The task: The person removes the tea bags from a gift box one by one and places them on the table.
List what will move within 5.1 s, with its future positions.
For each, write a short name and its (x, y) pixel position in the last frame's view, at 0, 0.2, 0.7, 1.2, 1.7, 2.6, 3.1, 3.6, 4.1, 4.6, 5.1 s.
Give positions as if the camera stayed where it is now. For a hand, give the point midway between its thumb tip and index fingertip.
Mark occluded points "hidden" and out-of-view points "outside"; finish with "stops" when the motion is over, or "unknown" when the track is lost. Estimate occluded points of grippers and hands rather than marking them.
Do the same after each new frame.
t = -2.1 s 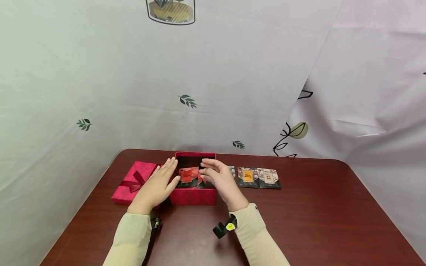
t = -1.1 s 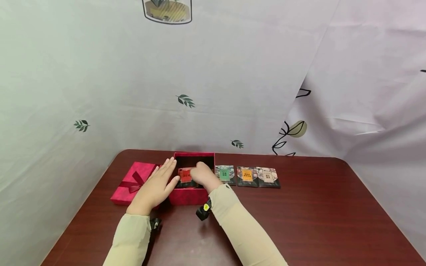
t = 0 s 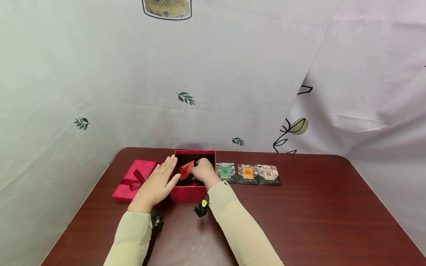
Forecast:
red and black tea bag: (187, 171) (187, 171) (187, 169) (187, 168) (192, 163) (237, 154) (262, 152) (282, 158) (289, 165) (290, 173) (290, 174)
right hand: (189, 167) (187, 170) (187, 168) (188, 162) (198, 159) (248, 152) (275, 151) (296, 157) (303, 167) (304, 174) (305, 176)

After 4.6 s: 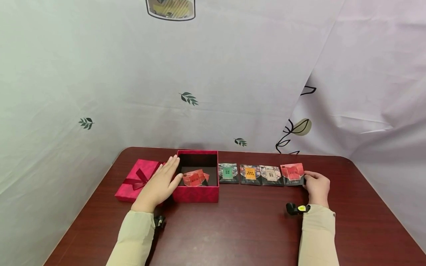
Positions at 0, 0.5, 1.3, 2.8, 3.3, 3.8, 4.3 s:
right hand: (307, 175) (308, 177) (288, 161) (203, 162) (194, 160) (193, 166) (192, 172)

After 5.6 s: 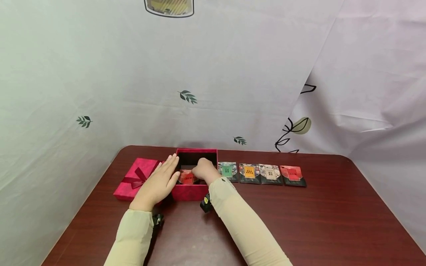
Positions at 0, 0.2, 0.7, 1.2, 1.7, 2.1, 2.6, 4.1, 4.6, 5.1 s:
red and black tea bag: (188, 177) (188, 177) (188, 175) (187, 173) (189, 167) (196, 167) (211, 173) (233, 188) (231, 190) (233, 186)
right hand: (191, 173) (190, 171) (189, 170) (186, 167) (190, 161) (201, 162) (220, 168) (238, 185) (236, 187) (237, 179)

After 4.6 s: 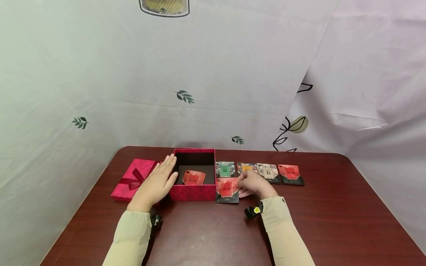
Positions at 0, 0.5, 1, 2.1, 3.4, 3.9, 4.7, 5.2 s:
right hand: (233, 187) (235, 178) (228, 165) (193, 159) (188, 174) (188, 176) (185, 179) (186, 171)

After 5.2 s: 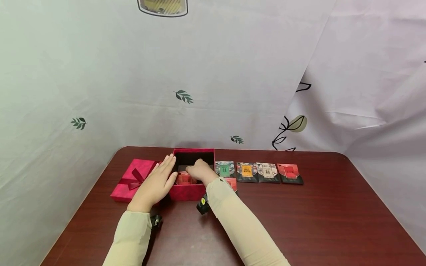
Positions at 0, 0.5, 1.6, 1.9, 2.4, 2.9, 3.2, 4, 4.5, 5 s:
red and black tea bag: (186, 178) (185, 177) (185, 174) (187, 170) (193, 167) (208, 164) (218, 166) (245, 172) (252, 182) (250, 188)
right hand: (186, 170) (189, 167) (184, 172) (185, 165) (197, 163) (217, 164) (229, 164) (254, 166) (259, 175) (256, 181)

